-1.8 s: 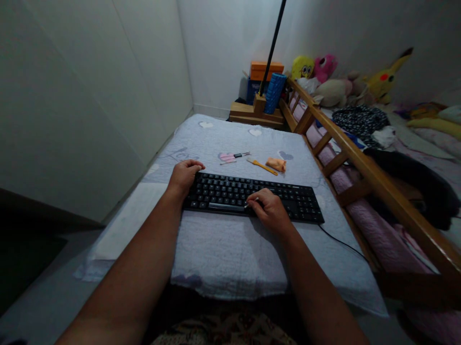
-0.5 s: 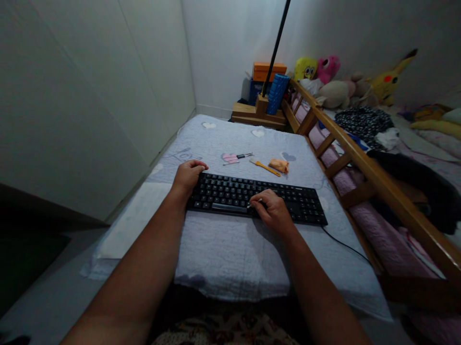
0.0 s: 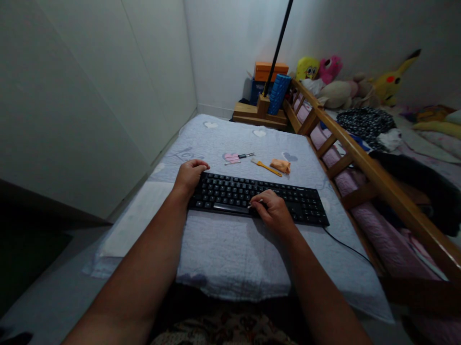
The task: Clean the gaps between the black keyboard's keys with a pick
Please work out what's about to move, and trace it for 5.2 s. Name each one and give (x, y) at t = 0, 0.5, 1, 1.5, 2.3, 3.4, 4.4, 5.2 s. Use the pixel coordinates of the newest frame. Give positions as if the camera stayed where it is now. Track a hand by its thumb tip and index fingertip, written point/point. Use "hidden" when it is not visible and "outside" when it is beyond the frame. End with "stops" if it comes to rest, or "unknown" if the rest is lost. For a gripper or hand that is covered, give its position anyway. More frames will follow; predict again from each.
thin white-tipped cleaning pick: (256, 204) (253, 203) (251, 203) (247, 199) (240, 200) (234, 201) (230, 200) (226, 203)
right hand: (254, 202)/(250, 205) (252, 202)/(247, 205) (248, 201)/(245, 206) (244, 198)/(242, 202) (239, 200)/(235, 203) (233, 200)/(229, 205) (228, 200)/(225, 205) (231, 201)/(225, 205)

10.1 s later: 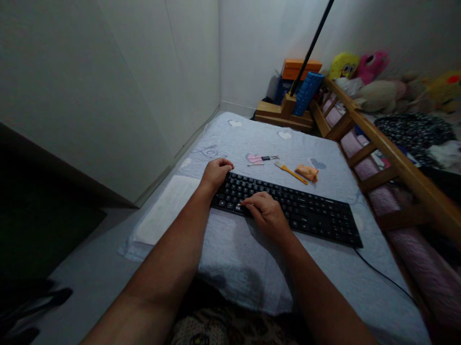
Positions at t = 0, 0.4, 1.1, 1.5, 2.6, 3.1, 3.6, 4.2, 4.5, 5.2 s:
thin white-tipped cleaning pick: (246, 204) (247, 204) (242, 205) (241, 208) (240, 209) (239, 210) (245, 211) (246, 210) (248, 211) (254, 211)
right hand: (248, 204)/(240, 206) (249, 203)/(242, 206) (242, 205)/(236, 208) (240, 207)/(236, 211) (239, 210)/(234, 213) (239, 211)/(233, 213) (245, 210)/(239, 213) (247, 209)/(242, 213) (248, 208)/(243, 213) (254, 209)/(250, 214)

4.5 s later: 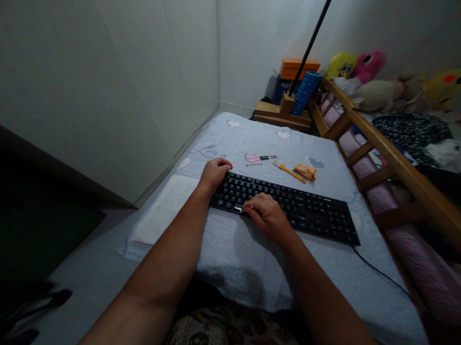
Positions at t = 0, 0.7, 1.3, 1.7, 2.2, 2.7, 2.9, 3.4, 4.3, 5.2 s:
thin white-tipped cleaning pick: (246, 210) (252, 211) (251, 211) (262, 212) (274, 215) (273, 214) (272, 213) (275, 213) (252, 210) (236, 204)
right hand: (246, 207)/(241, 212) (252, 208)/(248, 213) (252, 208)/(247, 214) (263, 209)/(259, 216) (274, 210)/(271, 219) (272, 211)/(268, 219) (271, 211)/(267, 219) (274, 210)/(271, 218) (251, 208)/(247, 214) (233, 204)/(231, 208)

